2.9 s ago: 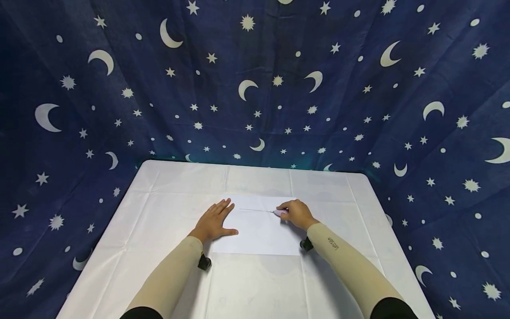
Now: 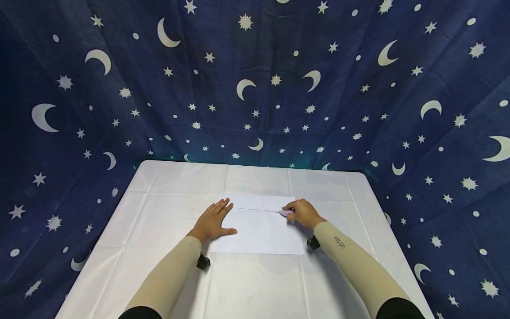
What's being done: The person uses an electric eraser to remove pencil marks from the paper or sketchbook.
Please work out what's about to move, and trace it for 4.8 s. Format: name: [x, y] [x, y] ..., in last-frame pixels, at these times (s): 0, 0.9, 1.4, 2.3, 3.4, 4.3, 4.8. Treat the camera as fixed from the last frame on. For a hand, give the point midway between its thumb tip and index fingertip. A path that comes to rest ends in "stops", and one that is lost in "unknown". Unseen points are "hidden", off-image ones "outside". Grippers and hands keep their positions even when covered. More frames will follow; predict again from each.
light purple electric eraser: [286, 213] [280, 211] [277, 211] [277, 211] [282, 211] [276, 211] [274, 210]
right hand: [287, 215] [281, 213] [278, 213] [279, 213] [284, 213] [277, 213] [276, 212]

